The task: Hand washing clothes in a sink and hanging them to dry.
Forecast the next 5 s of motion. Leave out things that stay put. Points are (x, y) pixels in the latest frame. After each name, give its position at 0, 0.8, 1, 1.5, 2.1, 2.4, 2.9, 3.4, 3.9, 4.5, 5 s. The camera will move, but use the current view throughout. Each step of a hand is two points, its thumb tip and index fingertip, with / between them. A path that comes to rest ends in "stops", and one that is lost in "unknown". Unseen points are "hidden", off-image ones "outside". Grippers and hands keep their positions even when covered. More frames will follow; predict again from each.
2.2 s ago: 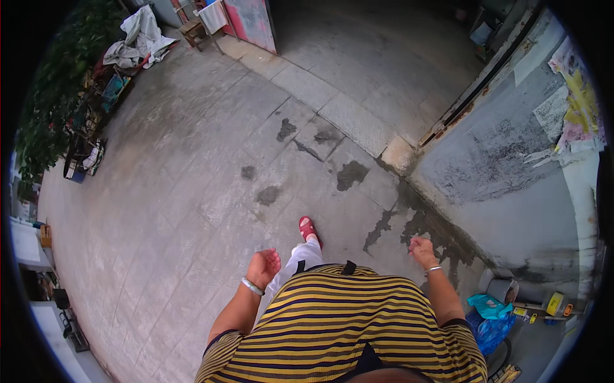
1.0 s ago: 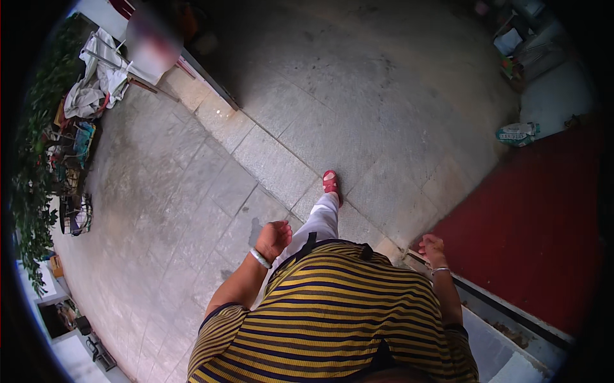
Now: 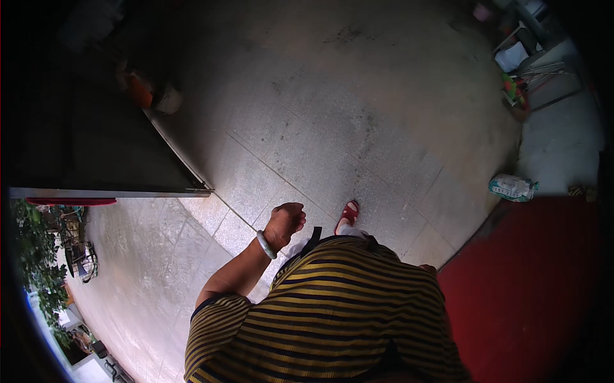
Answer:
left hand: (302, 205)/(305, 205) (329, 66)/(330, 66) (350, 43)/(350, 46) (393, 3)/(395, 7) outside outside outside outside outside outside outside/(498, 1)
right hand: (422, 261)/(420, 260) (434, 143)/(431, 147) (436, 150)/(433, 154) (461, 75)/(458, 78) (462, 90)/(462, 91) (467, 78)/(466, 78) (481, 40)/(479, 41) (482, 42)/(481, 42) (493, 32)/(492, 33) (506, 17)/(505, 19) (518, 41)/(519, 44)

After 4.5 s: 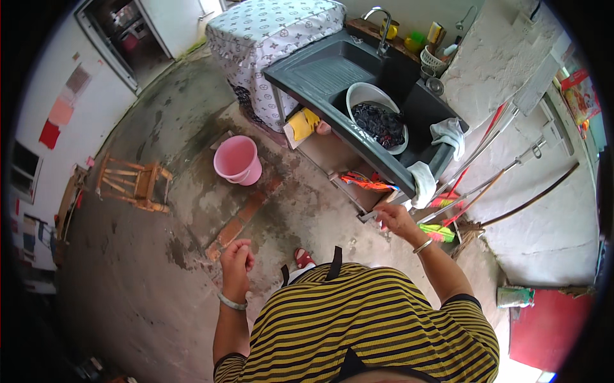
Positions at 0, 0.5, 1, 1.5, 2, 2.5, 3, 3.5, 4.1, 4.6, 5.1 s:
black and purple patterned garment: (375, 122) (375, 122) (355, 130) (355, 129) (367, 54) (327, 79) (327, 80) (322, 86) (329, 83) (324, 87) (332, 77)
chrome faucet lever handle: (386, 55) (386, 55) (386, 55) (386, 55) (386, 55) (386, 55) (369, 56) stops
left hand: (247, 246)/(251, 242) (256, 149)/(260, 150) (274, 109)/(277, 111) (312, 86)/(315, 90) (353, 65)/(364, 77) (320, 70)/(321, 69) (319, 62)/(320, 68) (329, 77)/(329, 77) (334, 75)/(333, 77) (330, 79)/(331, 78) (329, 77)/(331, 78)
right hand: (382, 211)/(377, 209) (391, 138)/(392, 136) (374, 140)/(378, 133) (362, 129)/(364, 131) (382, 41)/(377, 42) (372, 72)/(376, 72) (362, 69)/(364, 67) (329, 84)/(333, 86) (339, 78)/(344, 83) (333, 85)/(336, 87) (330, 82)/(332, 80)

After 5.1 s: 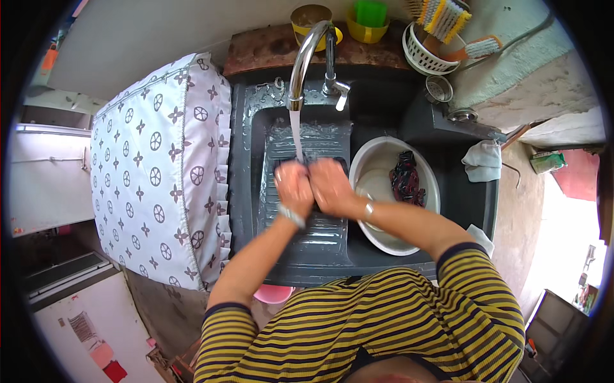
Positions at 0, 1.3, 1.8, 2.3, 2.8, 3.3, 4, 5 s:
black and purple patterned garment: (311, 177) (313, 185) (314, 171) (306, 174) (306, 172) (296, 164) (298, 189) (303, 175)
left hand: (302, 174)/(306, 172) (228, 127)/(238, 116) (285, 144)/(279, 132) (298, 162)/(295, 156) (299, 149)/(298, 149) (283, 149)/(281, 147) (293, 164)/(307, 159) (300, 163)/(305, 156)
right hand: (315, 186)/(313, 177) (276, 223)/(254, 216) (281, 201)/(284, 204) (307, 178)/(305, 164) (304, 157)/(306, 151) (300, 144)/(304, 146) (285, 159)/(298, 153) (322, 111)/(312, 106)

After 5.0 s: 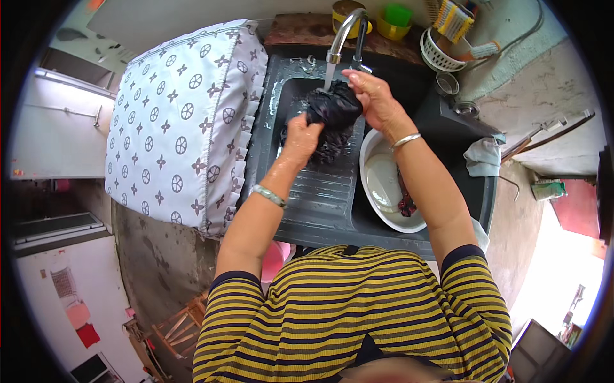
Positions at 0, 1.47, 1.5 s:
black and purple patterned garment: (331, 120) (329, 134) (330, 135)
left hand: (325, 121)/(331, 115) (305, 112)/(310, 116) (302, 111)/(305, 115)
right hand: (354, 75)/(345, 73) (353, 123)/(347, 119) (359, 117)/(352, 114)

